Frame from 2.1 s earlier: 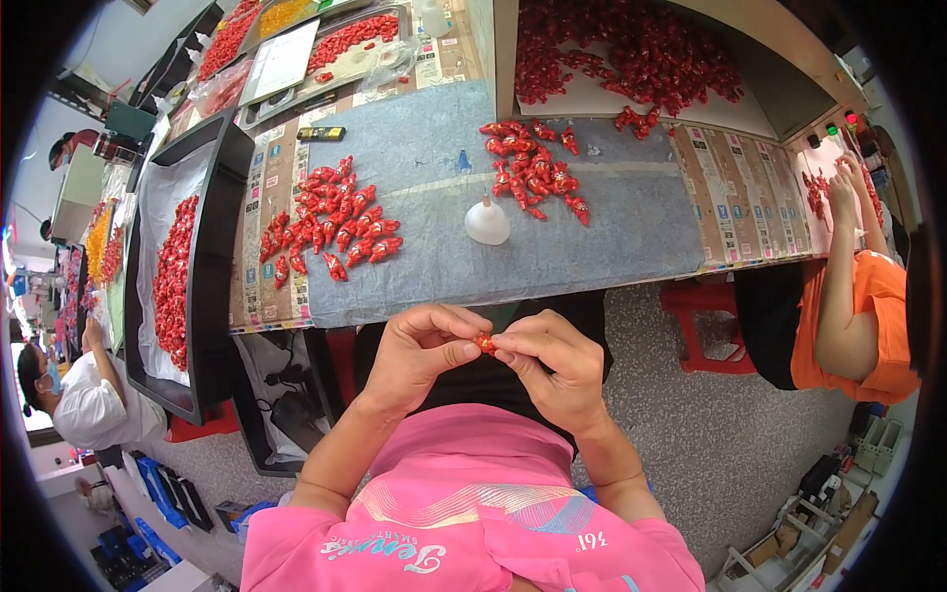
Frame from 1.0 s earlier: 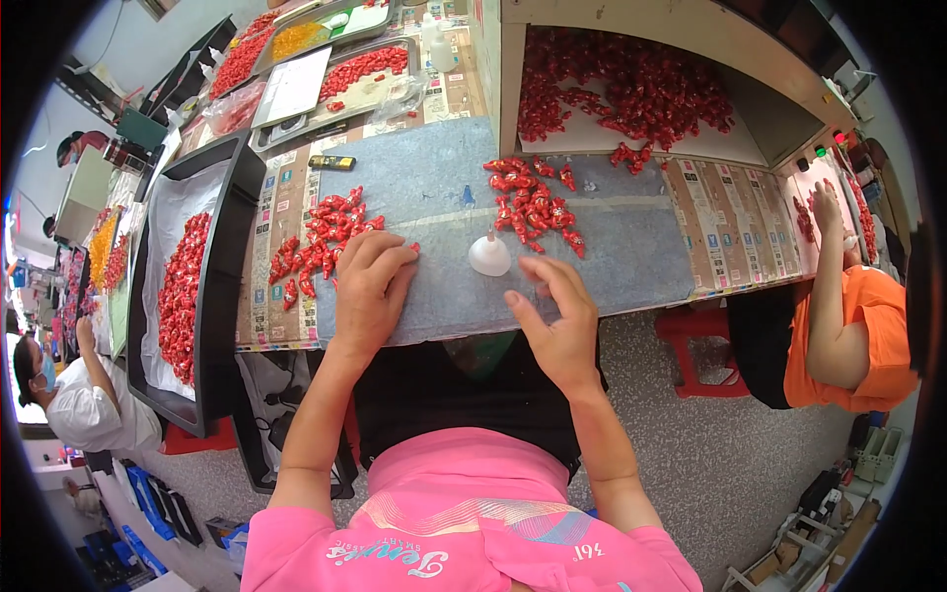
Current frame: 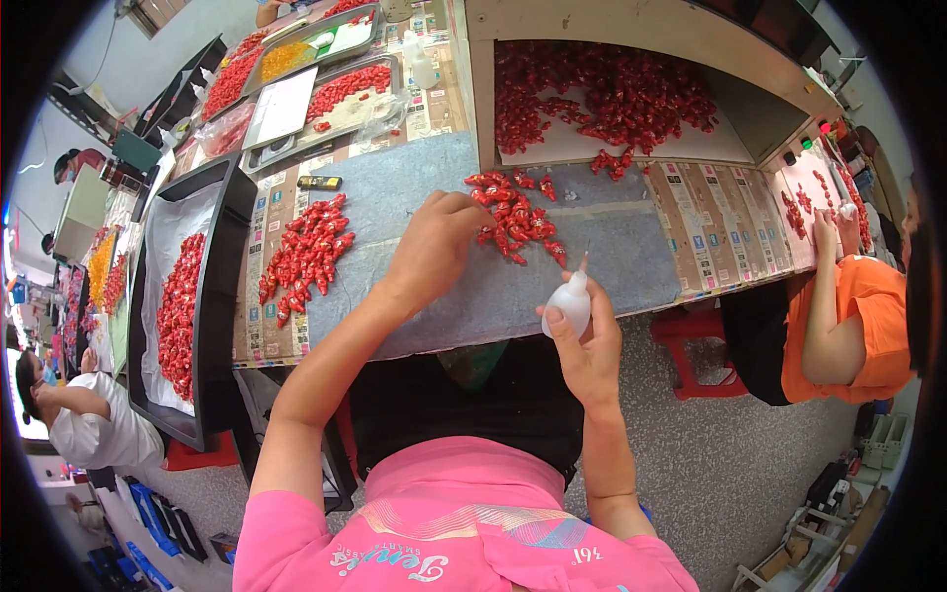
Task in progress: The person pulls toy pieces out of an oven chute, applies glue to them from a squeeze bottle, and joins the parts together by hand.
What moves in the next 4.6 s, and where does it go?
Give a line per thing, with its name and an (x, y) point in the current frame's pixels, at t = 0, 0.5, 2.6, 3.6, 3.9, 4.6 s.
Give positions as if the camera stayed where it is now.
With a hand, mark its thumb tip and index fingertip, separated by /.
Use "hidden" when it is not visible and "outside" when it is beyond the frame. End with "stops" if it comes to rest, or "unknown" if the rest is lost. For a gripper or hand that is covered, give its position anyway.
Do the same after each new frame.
white squeeze glue bottle: (568, 308) (559, 324) hidden (553, 344) (553, 342) (505, 290)
red toy figure: (484, 234) (478, 251) (470, 329) (468, 332) (469, 331) (449, 338)
left hand: (468, 234)/(484, 221) (471, 272)/(481, 253) (456, 335)/(475, 321) (465, 341)/(471, 325) (466, 341)/(472, 324) (438, 346)/(451, 328)
right hand: (551, 312)/(569, 282) (535, 336)/(560, 290) unknown

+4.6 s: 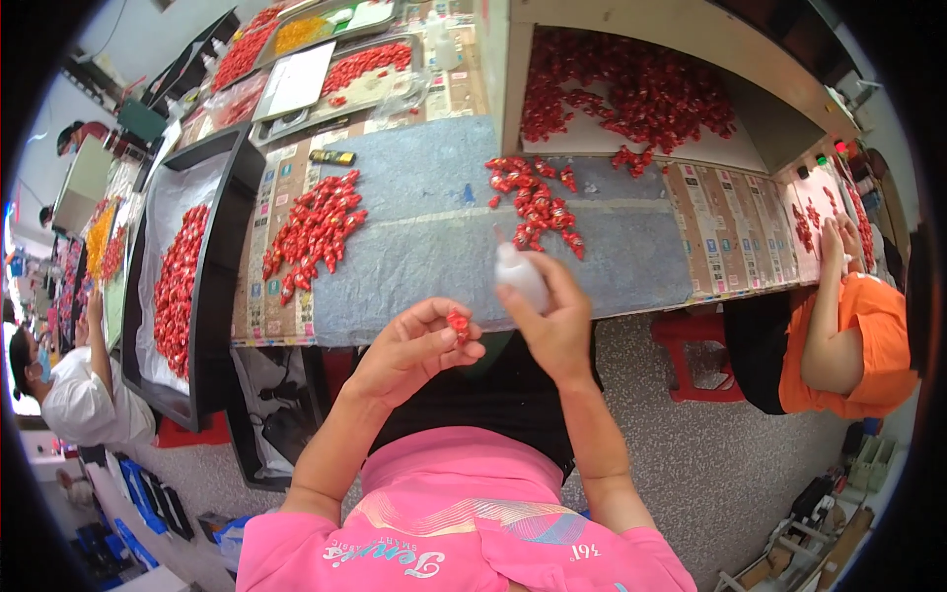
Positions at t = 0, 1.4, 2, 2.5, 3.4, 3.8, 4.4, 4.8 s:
white squeeze glue bottle: (519, 278) (467, 258) stops
red toy figure: (459, 324) (467, 341) (484, 350) (490, 354) (490, 360) (489, 360) (481, 356) (476, 354)
small red toy part: hidden (551, 206) (495, 351) hidden hidden hidden hidden hidden
left hand: (448, 332)/(462, 314) (459, 356)/(462, 332) (463, 352)/(469, 337) (474, 359)/(474, 343) (476, 365)/(477, 350) (474, 364)/(475, 352) (468, 365)/(464, 345) (463, 361)/(458, 342)
right hand: (504, 288)/(520, 264) (561, 212)/(557, 198) (505, 354)/(504, 342) (503, 359)/(504, 349) (502, 366)/(503, 356) (501, 366)/(502, 357) (496, 365)/(497, 352) (497, 360)/(499, 345)

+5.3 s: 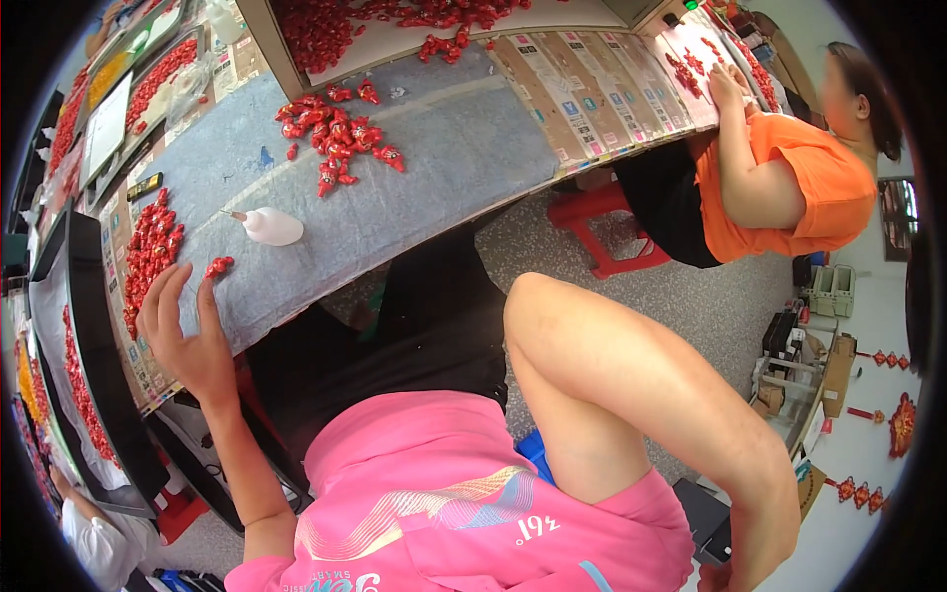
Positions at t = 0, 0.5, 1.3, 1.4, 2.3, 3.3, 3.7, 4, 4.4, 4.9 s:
left hand: (204, 287)/(191, 273) (504, 268)/(577, 283) (515, 312)/(551, 327) (518, 301)/(547, 309) (512, 314)/(546, 317) (374, 301)/(417, 284) (484, 338)/(490, 338) (494, 353)/(493, 344) (392, 463)/(424, 416) (232, 278)/(231, 259)
right hand: (796, 505)/(787, 530) (728, 559)/(716, 582) (689, 567)/(687, 579) (692, 569)/(687, 580) (686, 555)/(684, 579) (740, 455)/(726, 492) (716, 508)/(698, 532) (724, 508)/(701, 524) (741, 412)/(734, 448) (276, 260)/(273, 201)

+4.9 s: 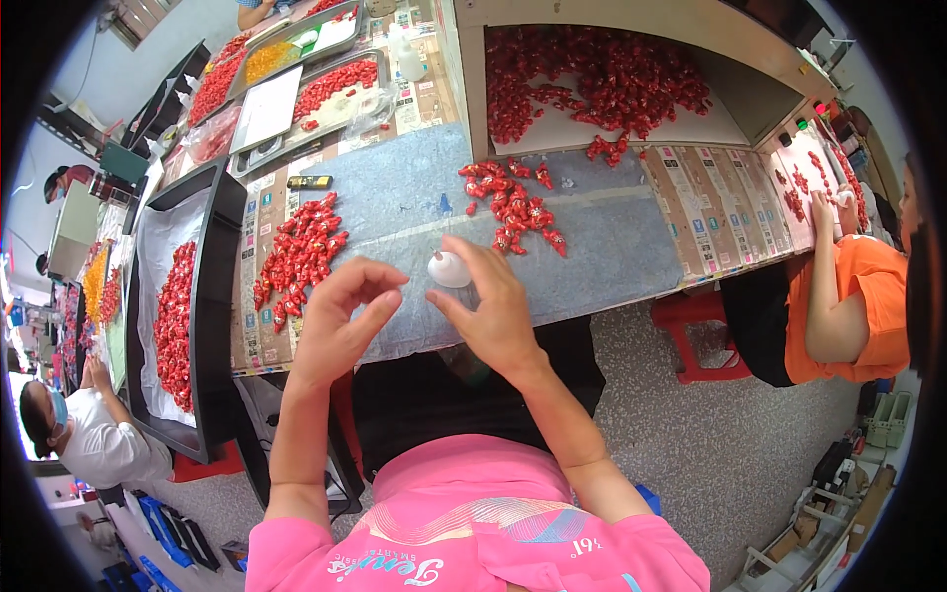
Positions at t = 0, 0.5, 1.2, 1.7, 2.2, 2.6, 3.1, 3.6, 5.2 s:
white squeeze glue bottle: (448, 268) (520, 294) (562, 308) (570, 325) (568, 323) (562, 323) (560, 321) (559, 325) hidden
red toy figure: hidden (467, 181) (460, 211) (455, 307) (467, 321) (467, 321) (466, 320) (467, 321) (461, 329)
left hand: (397, 295)/(400, 279) (487, 193)/(472, 179) (446, 225)/(463, 195) (446, 317)/(461, 292) (457, 329)/(471, 308) (457, 330)/(471, 310) (456, 327)/(471, 308) (456, 330)/(471, 311) (463, 339)/(460, 323)
right hand: (437, 293)/(451, 244) (503, 309)/(517, 274) (547, 317)/(556, 278) (550, 347)/(579, 297) (556, 339)/(575, 305) (550, 336)/(567, 305) stops

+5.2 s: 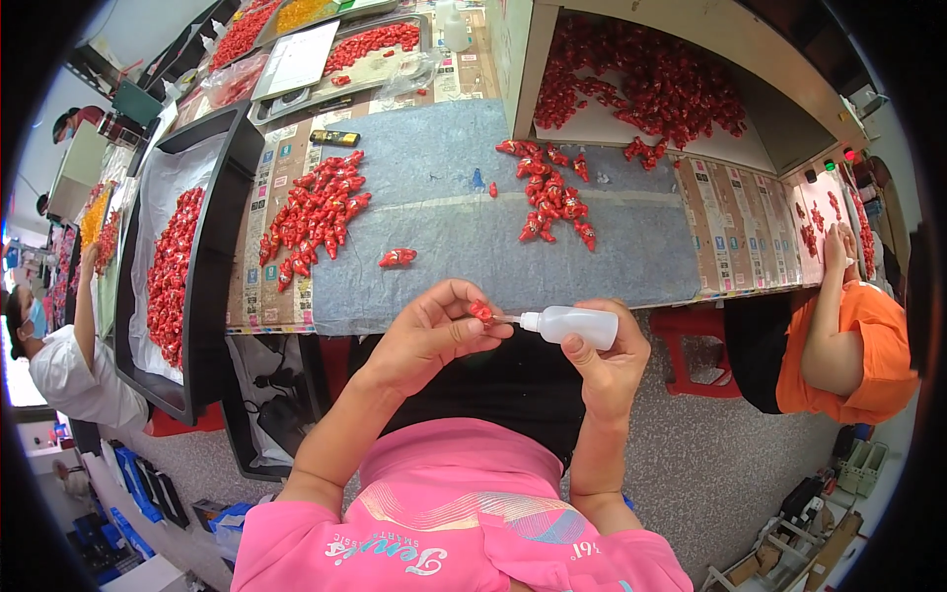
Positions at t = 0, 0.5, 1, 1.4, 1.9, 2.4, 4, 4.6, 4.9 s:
white squeeze glue bottle: hidden (579, 325) (529, 265) (479, 244) stops
red toy figure: (481, 311) (484, 311) (460, 309) (448, 313) (452, 320) (469, 321) (499, 349) stops
small red toy part: (493, 189) (493, 189) (493, 189) (493, 189) (488, 191) (503, 304) (506, 348) hidden hidden
left hand: (482, 322)/(480, 304) (483, 322)/(483, 306) (454, 318)/(466, 296) (441, 321)/(454, 299) (447, 329)/(457, 304) (464, 334)/(471, 308) (489, 354)/(488, 350) stops

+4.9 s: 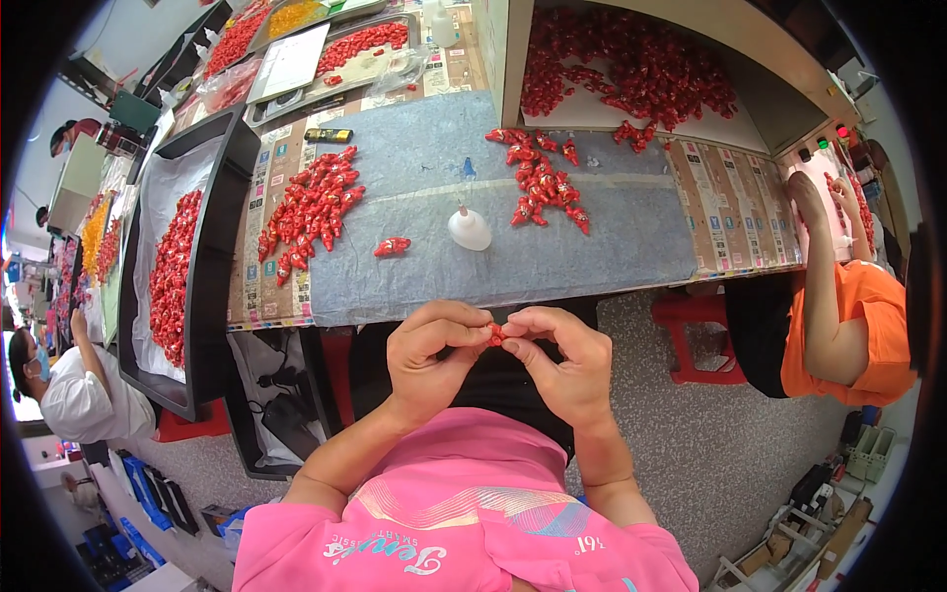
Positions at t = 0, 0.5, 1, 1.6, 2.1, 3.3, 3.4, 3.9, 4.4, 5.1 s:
red toy figure: (494, 334) (490, 333) (484, 336) (476, 335) (351, 252) stops
red toy figure: (521, 212) (521, 212) (521, 212) (521, 212) (521, 212) (487, 303) (478, 305) (450, 309) (460, 317) (464, 331)
left hand: (487, 338)/(483, 338) (477, 341)/(471, 325) (471, 343)/(462, 323) (462, 341)/(452, 324) (350, 262)/(345, 252) (474, 308)/(477, 295) (461, 308)/(465, 298) (439, 317)/(435, 299) (457, 331)/(447, 310) (452, 333)/(453, 314)
right hand: (510, 341)/(518, 317) (506, 343)/(513, 316) (502, 346)/(503, 330) (493, 344)/(497, 327) (553, 262)/(553, 240) (505, 314)/(512, 276) (512, 297)/(520, 261) (469, 252)/(475, 205) (476, 320)/(478, 301) (478, 348)/(481, 331)

